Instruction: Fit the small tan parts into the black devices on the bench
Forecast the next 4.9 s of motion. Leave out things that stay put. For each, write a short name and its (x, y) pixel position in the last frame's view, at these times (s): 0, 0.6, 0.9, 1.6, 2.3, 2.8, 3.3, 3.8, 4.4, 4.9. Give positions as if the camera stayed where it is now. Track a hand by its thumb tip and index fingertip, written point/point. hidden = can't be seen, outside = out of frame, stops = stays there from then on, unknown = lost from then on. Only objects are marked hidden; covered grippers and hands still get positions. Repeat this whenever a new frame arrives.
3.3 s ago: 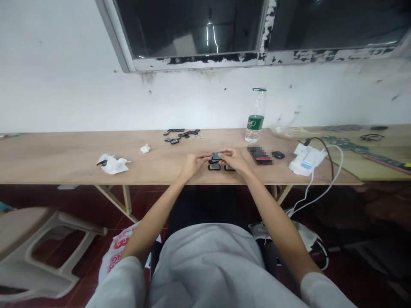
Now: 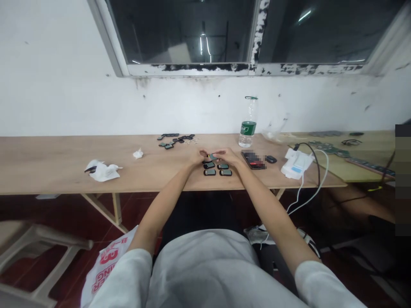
black device with grey-green screen: (206, 160) (206, 160) (207, 160) (209, 152) (207, 156) stops
black device with grey-green screen: (209, 165) (209, 165) (209, 165) (209, 165) (209, 165) (209, 165) (209, 165) (208, 161) (210, 154) (208, 160)
small tan part: hidden (195, 160) (197, 160) (200, 158) (203, 155) hidden hidden hidden hidden hidden
left hand: (212, 159)/(209, 156) (197, 163)/(195, 158) (199, 162)/(197, 160) (205, 154)/(207, 151) (206, 158)/(204, 153) (204, 161)/(205, 162) (203, 158)/(203, 157) (204, 157)/(205, 157) (207, 154)/(208, 154) (208, 162)/(205, 159)

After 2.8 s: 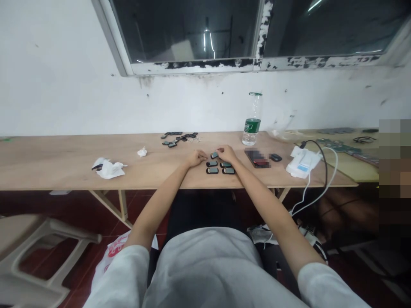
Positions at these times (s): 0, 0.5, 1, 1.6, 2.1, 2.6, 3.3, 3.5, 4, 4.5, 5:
black device with grey-green screen: (212, 163) (212, 163) (210, 159) (213, 152) (211, 158) (213, 161) stops
left hand: (207, 159)/(208, 160) (206, 156)/(206, 155) (207, 155)/(207, 155) (210, 153)/(210, 152) (210, 160)/(208, 157) (212, 166)/(210, 162) (214, 173)/(214, 169) (215, 171)/(215, 167) (208, 146)/(205, 151) (204, 144)/(203, 151) (214, 155)/(218, 153)
right hand: (217, 153)/(215, 152) (212, 160)/(211, 160) (211, 161)/(212, 157) (212, 150)/(213, 150) (210, 156)/(211, 155) (213, 154)/(215, 157) (226, 169)/(221, 163) (225, 167)/(220, 162) (222, 157)/(222, 157) (222, 157)/(224, 154) (216, 153)/(217, 150)

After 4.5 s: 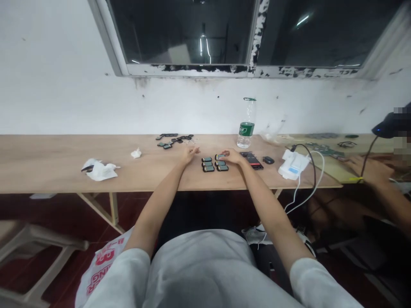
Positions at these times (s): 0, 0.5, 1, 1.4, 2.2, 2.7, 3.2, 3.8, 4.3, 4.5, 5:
left hand: (200, 146)/(199, 153) (210, 158)/(213, 155) (211, 156)/(213, 155) (211, 155)/(212, 153) (198, 161)/(198, 157) (205, 155)/(205, 155) (205, 155)/(208, 153) (195, 149)/(196, 151) (197, 162)/(196, 158) stops
right hand: (217, 160)/(220, 156) (212, 155)/(213, 152) (213, 153)/(214, 152) (213, 154)/(214, 153) (208, 158)/(208, 158) (207, 153)/(209, 153) (208, 150)/(212, 150) (208, 154)/(209, 154) (209, 157)/(209, 160) (209, 163)/(208, 164) (208, 164)/(209, 162)

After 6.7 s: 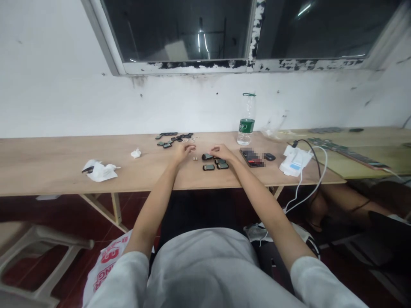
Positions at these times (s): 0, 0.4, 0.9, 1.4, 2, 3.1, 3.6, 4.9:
left hand: (196, 147)/(197, 148) (193, 161)/(193, 155) (193, 147)/(192, 152) (209, 155)/(211, 154) (211, 159)/(215, 155) (191, 158)/(191, 153) (194, 160)/(192, 155) (208, 170)/(213, 168)
right hand: (207, 154)/(209, 154) (209, 158)/(210, 159) (223, 162)/(224, 161) (220, 159)/(222, 155) (214, 154)/(216, 153) unknown

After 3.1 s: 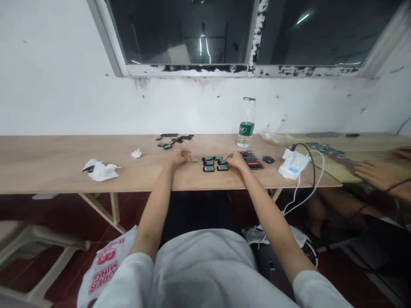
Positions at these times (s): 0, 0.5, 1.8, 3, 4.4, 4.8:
left hand: (191, 160)/(191, 154) (194, 162)/(192, 156) (208, 171)/(213, 170) (193, 168)/(194, 169) (197, 165)/(197, 161) (206, 171)/(209, 167)

